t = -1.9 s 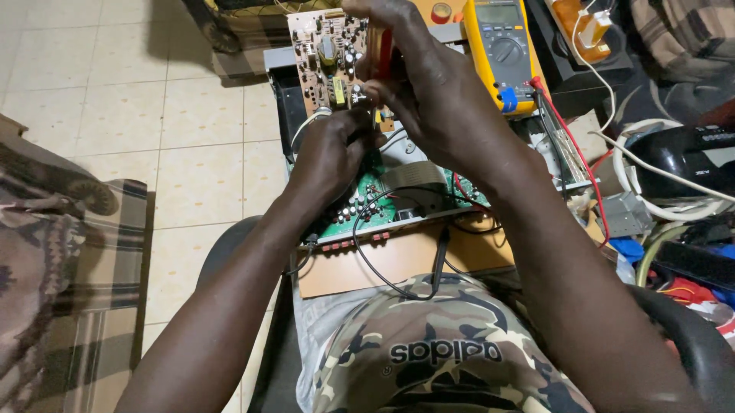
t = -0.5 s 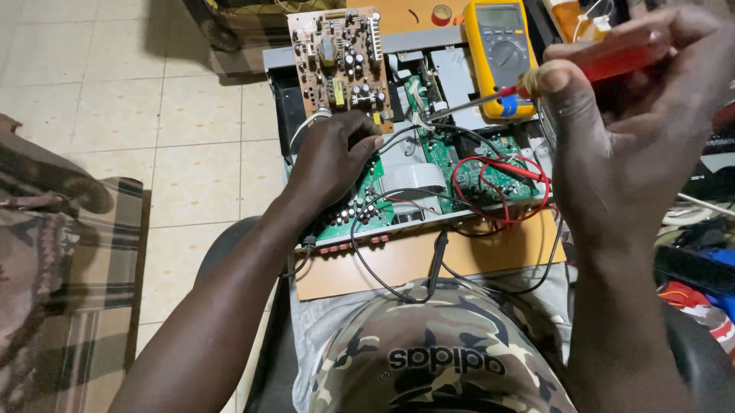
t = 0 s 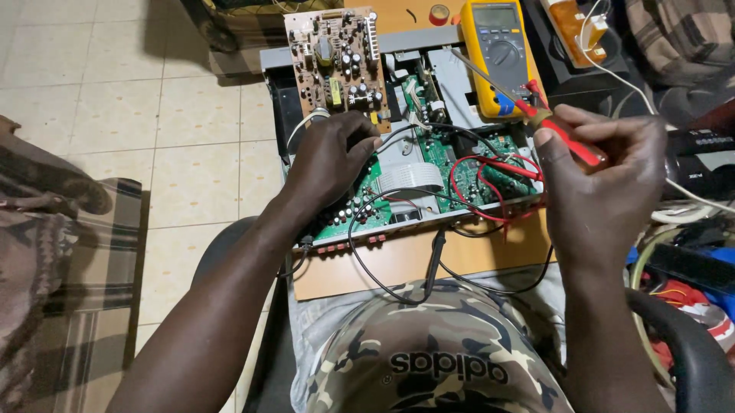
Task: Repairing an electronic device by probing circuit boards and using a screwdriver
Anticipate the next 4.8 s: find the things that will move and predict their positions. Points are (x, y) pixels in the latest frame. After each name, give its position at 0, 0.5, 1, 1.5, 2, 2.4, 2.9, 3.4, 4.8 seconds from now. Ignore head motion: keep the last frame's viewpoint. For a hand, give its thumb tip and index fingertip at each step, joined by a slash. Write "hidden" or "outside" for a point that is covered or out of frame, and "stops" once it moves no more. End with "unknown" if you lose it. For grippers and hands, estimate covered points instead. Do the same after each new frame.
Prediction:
red-handled screwdriver: (531, 112) (508, 121) (530, 107) (524, 105) (533, 98) (549, 92) (512, 125) (496, 137) (467, 96)
black cable: (459, 131) (459, 131) (459, 131) (456, 134) (422, 152) (423, 151) (422, 149) (421, 149) (342, 151)
left hand: (380, 139)/(377, 140) (381, 140)/(377, 142) (386, 152)/(401, 115) (384, 140)/(386, 138) (380, 156)/(387, 149) (395, 154)/(400, 141) (394, 158)/(400, 141) (393, 157)/(400, 141) (285, 90)/(283, 88)
right hand: (546, 129)/(590, 131) (523, 137)/(546, 147) (559, 124)/(568, 116) (563, 122)/(551, 110) (571, 118)/(548, 109) (558, 129)/(557, 114) (509, 152)/(530, 132) (498, 160)/(523, 146) (447, 136)/(447, 133)

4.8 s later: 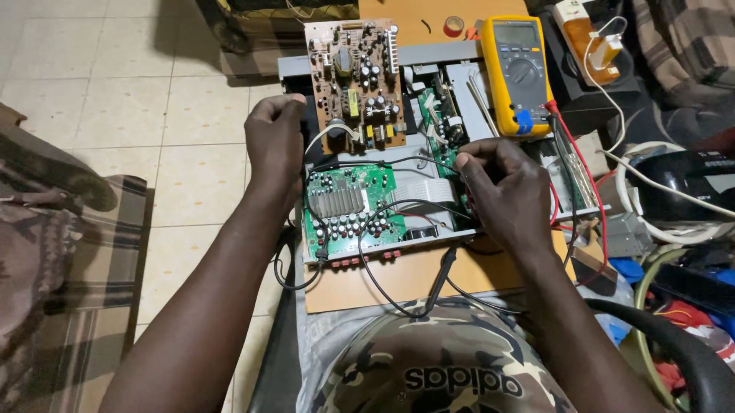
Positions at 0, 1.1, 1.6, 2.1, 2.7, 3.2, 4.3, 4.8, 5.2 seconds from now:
left hand: (303, 100)/(301, 98) (309, 108)/(313, 106) (304, 108)/(304, 101) (301, 111)/(310, 102) (325, 117)/(326, 119) (329, 133)/(325, 112) (313, 100)/(312, 92) (322, 111)/(322, 104) (320, 107)/(322, 100)
right hand: (467, 154)/(466, 151) (461, 157)/(461, 155) (462, 159)/(461, 156) (428, 118)/(432, 102) (401, 88)/(404, 85) (391, 109)/(394, 98) (380, 118)/(389, 102) stops

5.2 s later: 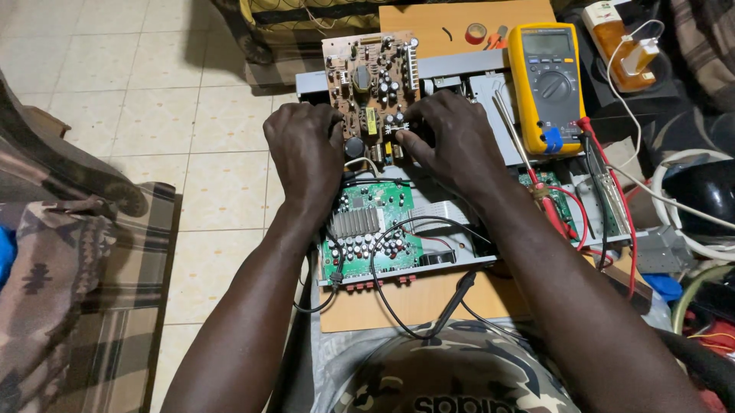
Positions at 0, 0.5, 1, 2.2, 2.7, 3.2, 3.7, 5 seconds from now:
right hand: (400, 131)/(406, 118) (399, 132)/(407, 117) (401, 132)/(406, 117) (428, 109)/(429, 108) (426, 114)/(425, 111) (424, 116)/(424, 111) stops

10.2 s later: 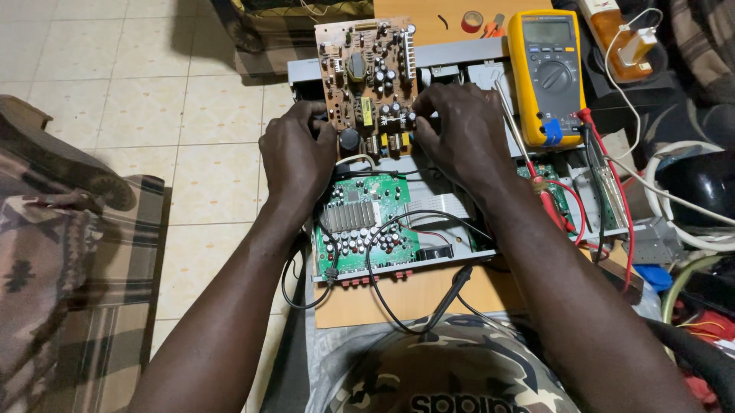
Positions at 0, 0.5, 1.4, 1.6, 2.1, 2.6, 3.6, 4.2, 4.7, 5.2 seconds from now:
right hand: (419, 124)/(418, 111) (411, 116)/(416, 114) (421, 117)/(418, 109) (420, 115)/(418, 108) (410, 122)/(418, 109) (411, 119)/(417, 109) (393, 117)/(407, 100) (394, 129)/(407, 108) (398, 125)/(407, 108) (424, 109)/(424, 85)

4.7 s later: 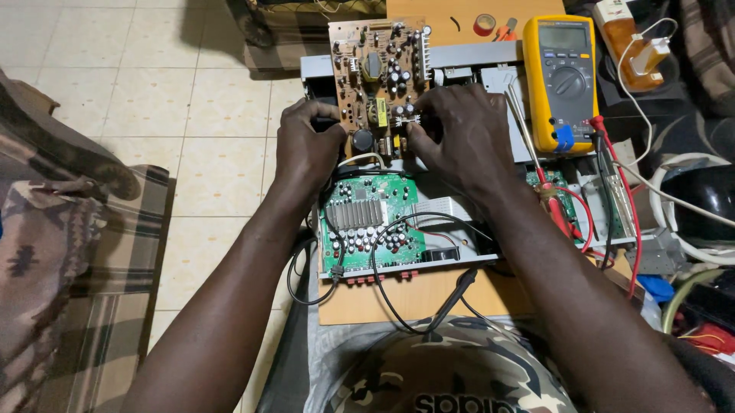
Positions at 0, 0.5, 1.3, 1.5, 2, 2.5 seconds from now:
brown circuit board: (380, 87) (380, 87) (381, 85) (380, 82) (378, 70) (380, 65)
left hand: (343, 124)/(342, 114) (346, 128)/(341, 119) (340, 116)/(339, 116) (336, 112)/(336, 112) (329, 99)/(332, 99) (326, 102)/(331, 95)
right hand: (411, 125)/(420, 109) (438, 110)/(438, 86) (432, 116)/(437, 73) (435, 110)/(435, 72) (442, 96)/(436, 56) (435, 93)/(438, 52)

